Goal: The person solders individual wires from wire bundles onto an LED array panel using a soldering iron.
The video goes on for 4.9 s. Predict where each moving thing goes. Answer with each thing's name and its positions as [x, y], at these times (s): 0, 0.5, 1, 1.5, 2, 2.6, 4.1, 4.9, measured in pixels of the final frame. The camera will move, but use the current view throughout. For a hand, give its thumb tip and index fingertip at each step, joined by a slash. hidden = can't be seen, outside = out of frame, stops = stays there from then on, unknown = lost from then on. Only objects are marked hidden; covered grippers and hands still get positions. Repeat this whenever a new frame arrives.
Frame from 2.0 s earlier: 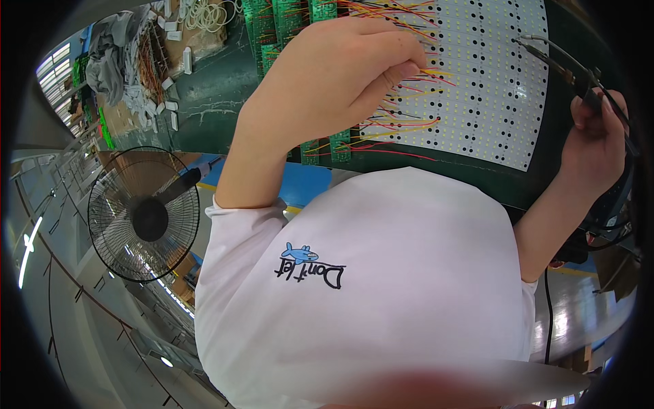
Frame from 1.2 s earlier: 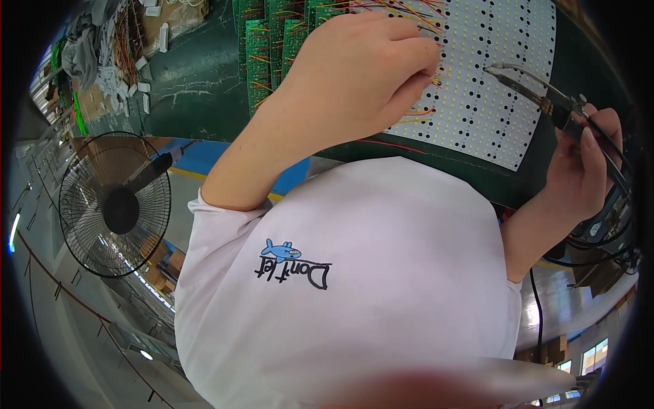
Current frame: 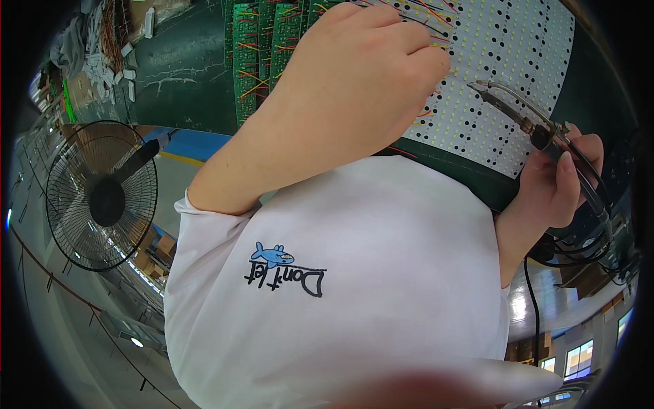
soldering iron with solder feed tube: [544, 139] [531, 141] [542, 138] [547, 139] [541, 139] [520, 131] [534, 140] [535, 138]
left hand: [416, 91]/[424, 79] [430, 74]/[432, 67] [407, 71]/[417, 66] [397, 84]/[414, 82] [403, 82]/[414, 81] [419, 74]/[428, 68] [405, 74]/[418, 70] [335, 43]/[330, 32]
right hand: [566, 155]/[565, 151] [555, 159]/[556, 156] [566, 160]/[564, 152] [566, 163]/[565, 155] [562, 161]/[562, 157] [538, 142]/[544, 148] [557, 155]/[558, 158] [553, 157]/[555, 160]

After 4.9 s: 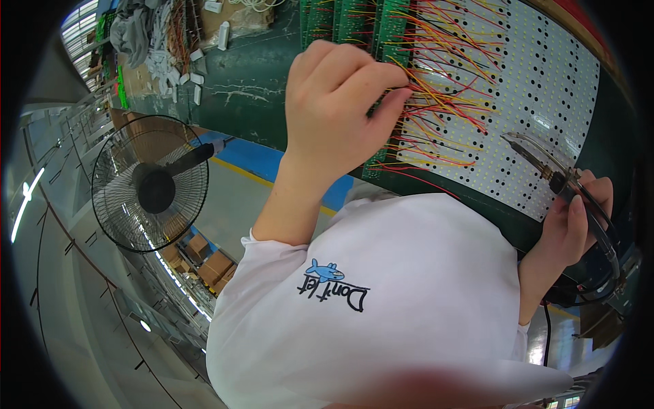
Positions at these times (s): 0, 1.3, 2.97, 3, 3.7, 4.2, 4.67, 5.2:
soldering iron with solder feed tube: [561, 183] [564, 181] [574, 183] [575, 184] [549, 187] [543, 182] stops
thin black wire: hidden [434, 133] hidden hidden [473, 136] stops
left hand: [399, 89]/[397, 81] [419, 106]/[428, 100] [411, 90]/[426, 79] [419, 99]/[436, 92] [454, 131]/[463, 129] [458, 131]/[465, 127] [464, 134]/[472, 130] [464, 134]/[471, 130]
right hand: [575, 201]/[577, 204] [582, 200]/[583, 198] [590, 203]/[593, 197] [590, 204]/[593, 196] [564, 204]/[568, 204] [557, 197]/[565, 200] [553, 192]/[562, 195] [552, 193]/[562, 193]

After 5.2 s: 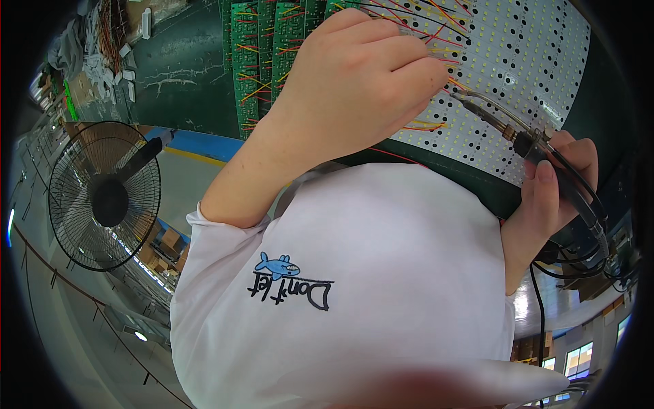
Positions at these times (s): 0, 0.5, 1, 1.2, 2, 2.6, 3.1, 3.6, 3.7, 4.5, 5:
soldering iron with solder feed tube: [524, 144] [547, 156] [560, 152] [564, 147] [564, 146] [563, 146] [564, 145] [540, 155] [537, 152] [528, 148] [531, 149]
thin black wire: [445, 90] [443, 91] [399, 97] [399, 97] hidden hidden hidden hidden hidden hidden hidden
thin yellow wire: hidden hidden hidden hidden [385, 57] [375, 137] [420, 147] [430, 111] [432, 109] stops
left hand: [427, 91]/[437, 86] [421, 89]/[430, 81] [311, 90]/[297, 96] [315, 75]/[302, 69] [328, 60]/[340, 61] [334, 95]/[339, 93] [385, 126]/[398, 121] [406, 93]/[413, 91] [405, 92]/[412, 91] [414, 95]/[424, 94] [412, 96]/[419, 96]
right hand: [543, 163]/[552, 161] [571, 175]/[568, 169] [581, 179]/[583, 176] [583, 176]/[585, 175] [584, 174]/[584, 171] [583, 173]/[583, 169] [585, 170]/[585, 167] [559, 169]/[564, 173] [556, 164]/[561, 170] [545, 167]/[554, 168] [551, 171]/[559, 167]

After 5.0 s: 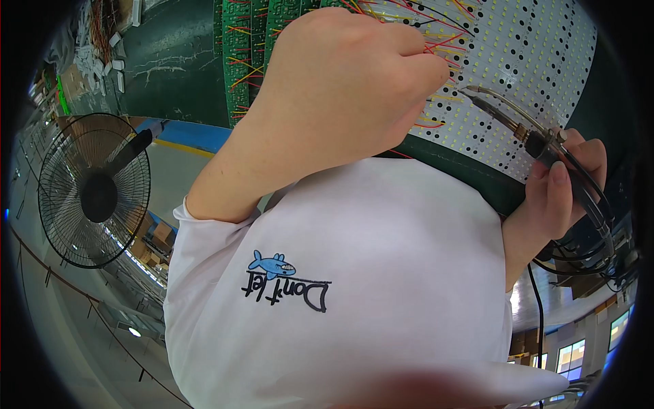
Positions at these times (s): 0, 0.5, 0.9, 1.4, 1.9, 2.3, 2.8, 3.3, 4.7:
soldering iron with solder feed tube: [536, 144] [534, 145] [532, 143] [544, 147] [550, 149] [550, 148] [541, 149] [535, 152] [548, 151]
left hand: [414, 83]/[423, 83] [419, 86]/[431, 79] [419, 87]/[431, 81] [422, 90]/[434, 81] [422, 108]/[426, 96] [425, 95]/[431, 88] [440, 102]/[443, 92] [435, 96]/[443, 81] [433, 95]/[439, 86]
right hand: [558, 167]/[563, 164] [554, 163]/[562, 169] [552, 166]/[561, 161] [567, 170]/[570, 166] [575, 173]/[573, 167] [574, 173]/[573, 166] [563, 171]/[567, 169] [559, 172]/[564, 168] [572, 174]/[570, 170]

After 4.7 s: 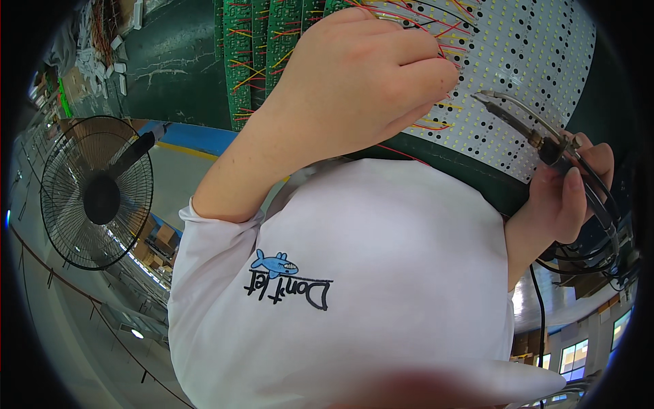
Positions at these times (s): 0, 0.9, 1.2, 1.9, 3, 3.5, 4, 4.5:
soldering iron with solder feed tube: [551, 151] [569, 143] [573, 145] [573, 137] stops
thin red wire: hidden hidden hidden hidden hidden [390, 71] [404, 75] [436, 97]
left hand: [437, 97]/[443, 87] [321, 59]/[306, 58] [311, 55]/[301, 56] [317, 92]/[302, 93] [312, 90]/[298, 78] [334, 75]/[341, 74] [326, 73]/[344, 74] [392, 105]/[418, 103]
right hand: [575, 174]/[573, 170] [586, 168]/[588, 167] [587, 166]/[595, 177] [592, 163]/[592, 153] [588, 154]/[589, 150] [591, 162]/[593, 151] stops

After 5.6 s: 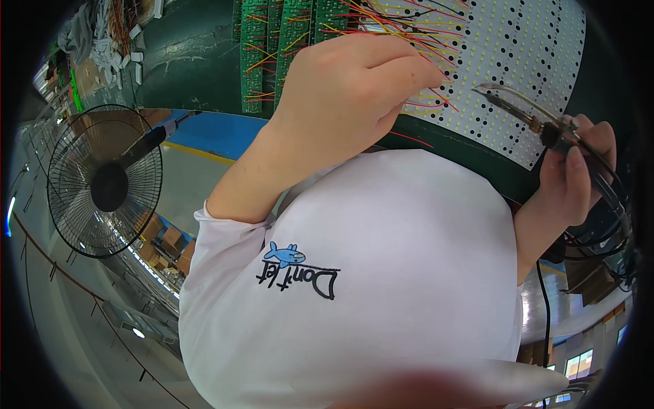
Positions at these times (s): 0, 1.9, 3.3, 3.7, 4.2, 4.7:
soldering iron with solder feed tube: [552, 135] [537, 131] [533, 135] [530, 132] [554, 134] [564, 131]
left hand: [406, 80]/[427, 78] [388, 82]/[422, 79] [427, 96]/[421, 87] [424, 97]/[420, 88] [417, 95]/[423, 88] [361, 100]/[364, 91]
right hand: [574, 153]/[579, 154] [557, 145]/[564, 146] [550, 149]/[565, 151] [544, 147]/[561, 148] [577, 154]/[580, 147] [586, 158]/[587, 147]

